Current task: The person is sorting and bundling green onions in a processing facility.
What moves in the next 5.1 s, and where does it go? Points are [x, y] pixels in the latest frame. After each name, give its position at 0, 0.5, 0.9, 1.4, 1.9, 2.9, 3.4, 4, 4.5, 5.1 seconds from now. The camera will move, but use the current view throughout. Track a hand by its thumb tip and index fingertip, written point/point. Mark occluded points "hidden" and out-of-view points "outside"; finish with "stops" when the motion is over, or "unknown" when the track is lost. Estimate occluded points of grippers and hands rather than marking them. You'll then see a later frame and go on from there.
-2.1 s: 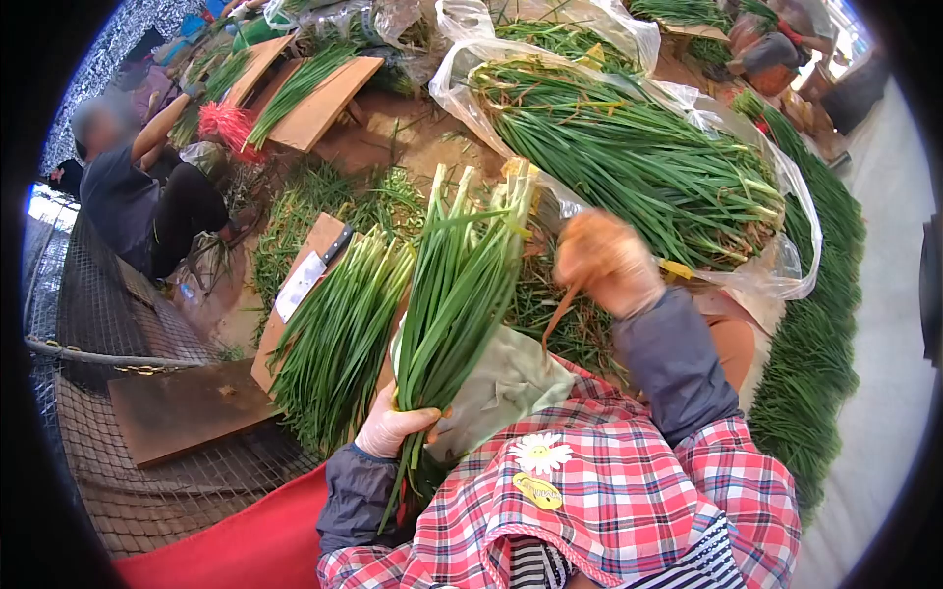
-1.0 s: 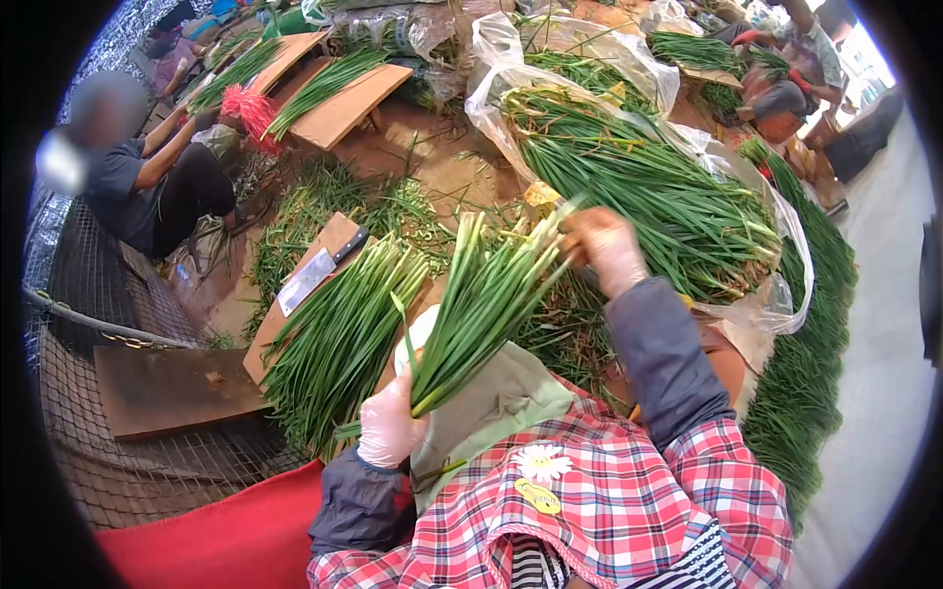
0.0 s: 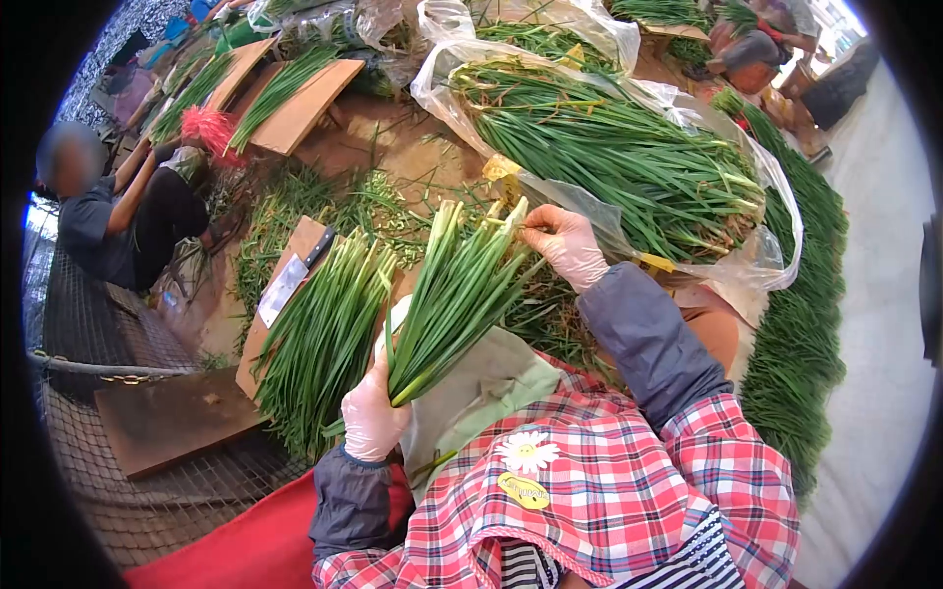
bunch of green onions: [446, 312] [413, 320] [448, 329] [411, 365] [400, 308] [397, 339] [411, 326] [450, 292] [464, 312] [454, 308]
left hand: [396, 391]/[388, 341] [369, 394]/[363, 344] [388, 391]/[392, 343] [330, 407]/[330, 360] [314, 368]/[316, 313] [296, 382]/[317, 333] [308, 365]/[333, 317] [377, 393]/[367, 326] [437, 411]/[447, 391] [431, 403]/[428, 392]
right hand: [520, 238]/[522, 222] [575, 230]/[568, 206] [510, 256]/[513, 247] [620, 312]/[619, 306] [494, 245]/[495, 236] [608, 282]/[608, 278] [488, 288]/[483, 271] [541, 285]/[518, 273] [593, 210]/[584, 216] [559, 279]/[559, 273]

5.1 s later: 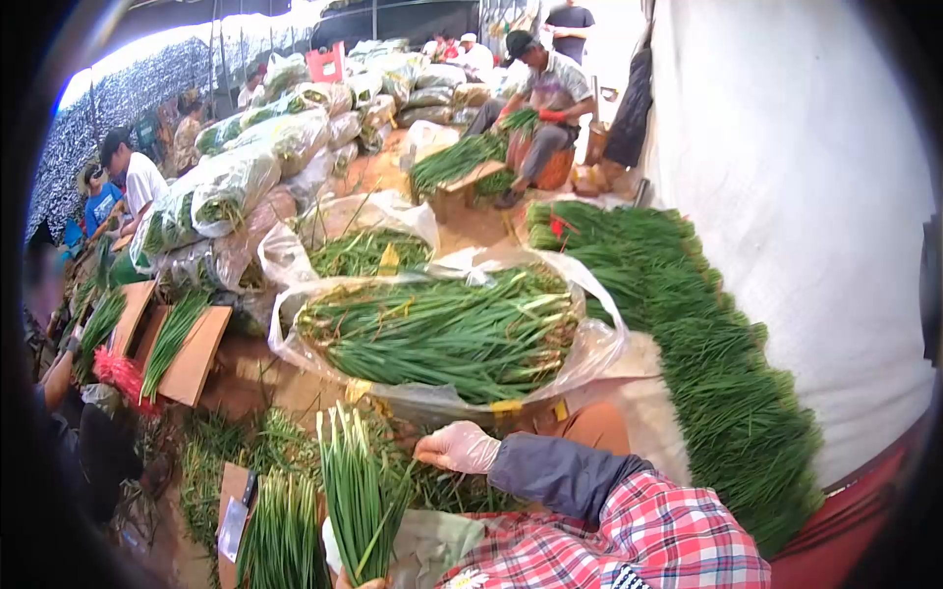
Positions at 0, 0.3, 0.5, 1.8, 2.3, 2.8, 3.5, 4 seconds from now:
bunch of green onions: [361, 508] [359, 507] [381, 507] [370, 530] [376, 542] [359, 543] [357, 545] [346, 533]
left hand: [378, 579]/[373, 572] outside/[373, 576] [396, 588]/[382, 564] outside/[369, 578] outside/[371, 582] outside outside outside
right hand: [425, 460]/[425, 455] [440, 458]/[433, 443] [397, 454]/[395, 456] [399, 482]/[392, 465] [414, 472]/[418, 466] [409, 497]/[387, 466] [453, 495]/[423, 460] [436, 483]/[426, 472]

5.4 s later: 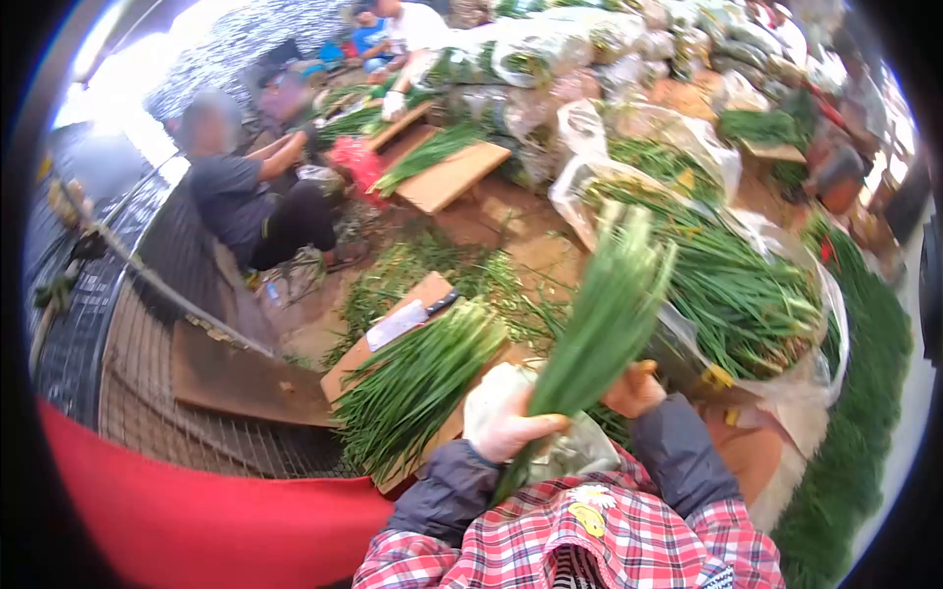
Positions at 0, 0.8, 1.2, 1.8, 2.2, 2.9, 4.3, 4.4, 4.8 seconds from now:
bunch of green onions: [597, 331] [683, 318] [638, 361] [628, 409] [639, 409] [628, 418] [605, 399] [597, 393] [554, 380]
left hand: [552, 417]/[550, 379] [353, 235]/[324, 216] [586, 319]/[580, 293] [603, 349]/[625, 320] [615, 345]/[635, 324] [602, 353]/[621, 337] [578, 336]/[576, 313] [564, 330]/[564, 314] [502, 315]/[502, 306]
right hand: [648, 360]/[589, 344] [697, 305]/[670, 274] [624, 375]/[633, 331] [636, 381]/[622, 392] [641, 376]/[639, 356] [692, 411]/[696, 402] [610, 350]/[618, 346] [620, 351]/[626, 349] [657, 379]/[670, 373]

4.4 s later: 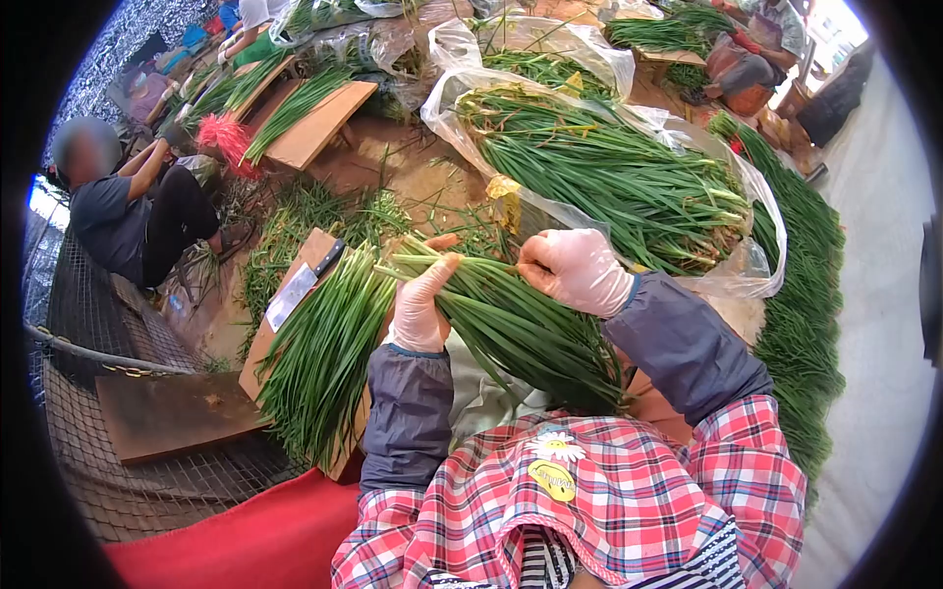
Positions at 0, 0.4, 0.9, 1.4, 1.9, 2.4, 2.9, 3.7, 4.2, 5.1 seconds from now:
bunch of green onions: [508, 321] [456, 317] [483, 307] [422, 312] [458, 295] [507, 247] [490, 256] [481, 271] [405, 284] [376, 328]
left hand: [452, 257]/[450, 239] [377, 256]/[376, 245] [436, 250]/[428, 230] [332, 249]/[326, 235] [431, 229]/[427, 206] [491, 314]/[473, 254] [524, 324]/[513, 299] [511, 353]/[506, 327] [424, 387]/[415, 370] [400, 413]/[396, 398]
right hand: [524, 268]/[531, 264] [576, 292]/[589, 282] [490, 278]/[483, 265] [609, 344]/[602, 334] [467, 362]/[444, 277] [495, 261]/[483, 239] [502, 256]/[532, 192] [525, 204]/[533, 185] [492, 203]/[475, 203] [566, 275]/[564, 258]

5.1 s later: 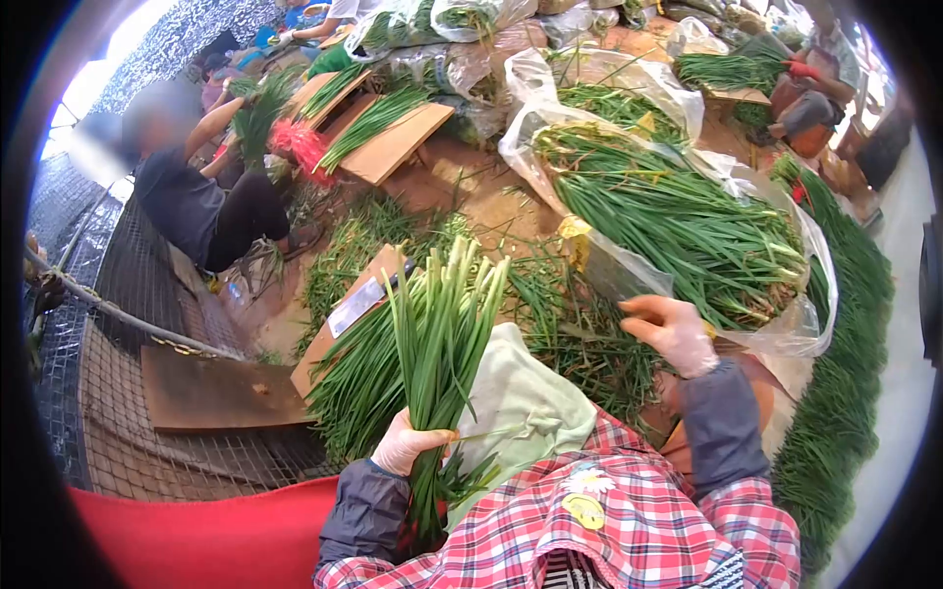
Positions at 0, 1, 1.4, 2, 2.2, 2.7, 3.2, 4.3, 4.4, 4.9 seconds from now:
bunch of green onions: [442, 353] [495, 340] [506, 351] [502, 353] [505, 353] [492, 373] [504, 380] [472, 354] [481, 350] [522, 344]
left hand: [454, 435]/[451, 420] [468, 409]/[458, 372] [466, 412]/[460, 368] [452, 401]/[448, 357] [450, 401]/[446, 354] [436, 410]/[445, 367] [440, 414]/[453, 371] [462, 423]/[469, 407] [474, 421]/[480, 405] [505, 420]/[504, 387]
right hand: [627, 324]/[627, 306] [593, 276]/[605, 240] [567, 310]/[563, 297] [568, 324]/[566, 316] [578, 331]/[574, 328] [586, 381]/[585, 374] [593, 390]/[585, 384] [602, 304]/[602, 307] [593, 298]/[595, 309] [621, 229]/[611, 213]

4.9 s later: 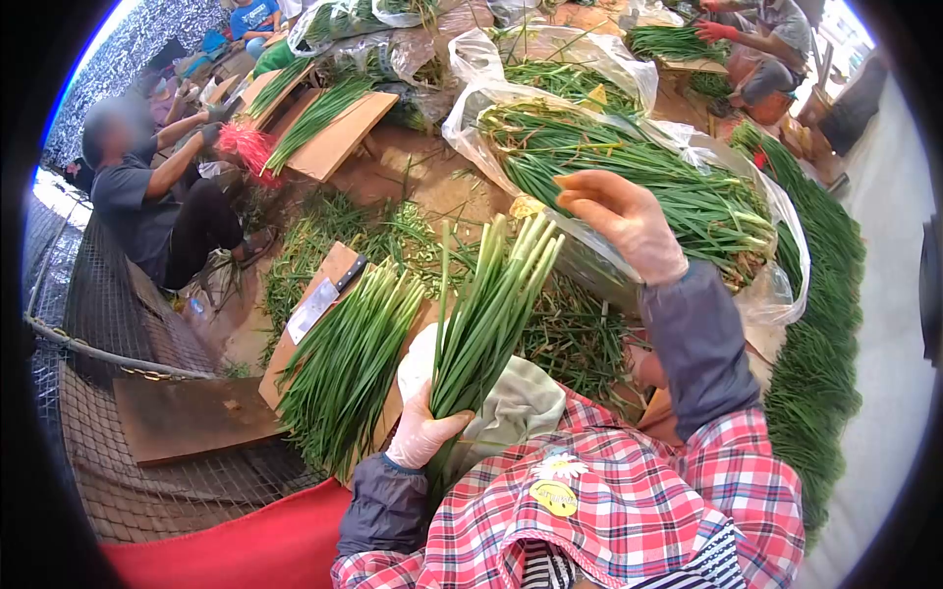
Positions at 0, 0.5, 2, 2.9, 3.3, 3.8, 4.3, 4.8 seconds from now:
bunch of green onions: [479, 336] [485, 338] [623, 347] [609, 356] [599, 355] [600, 355] [599, 357] [588, 353]
left hand: [471, 416]/[465, 382] [470, 421]/[466, 379] [140, 236]/[131, 244] [204, 158]/[178, 152] [194, 47]/[169, 50] [237, 73]/[210, 72] [268, 99]/[250, 91] [533, 327]/[559, 286]
right hand: [572, 208]/[561, 191] [522, 236]/[522, 236] [640, 392]/[598, 374] [637, 395]/[580, 365] [626, 400]/[575, 373] [626, 403]/[572, 372] [627, 401]/[573, 372] [618, 385]/[564, 361]

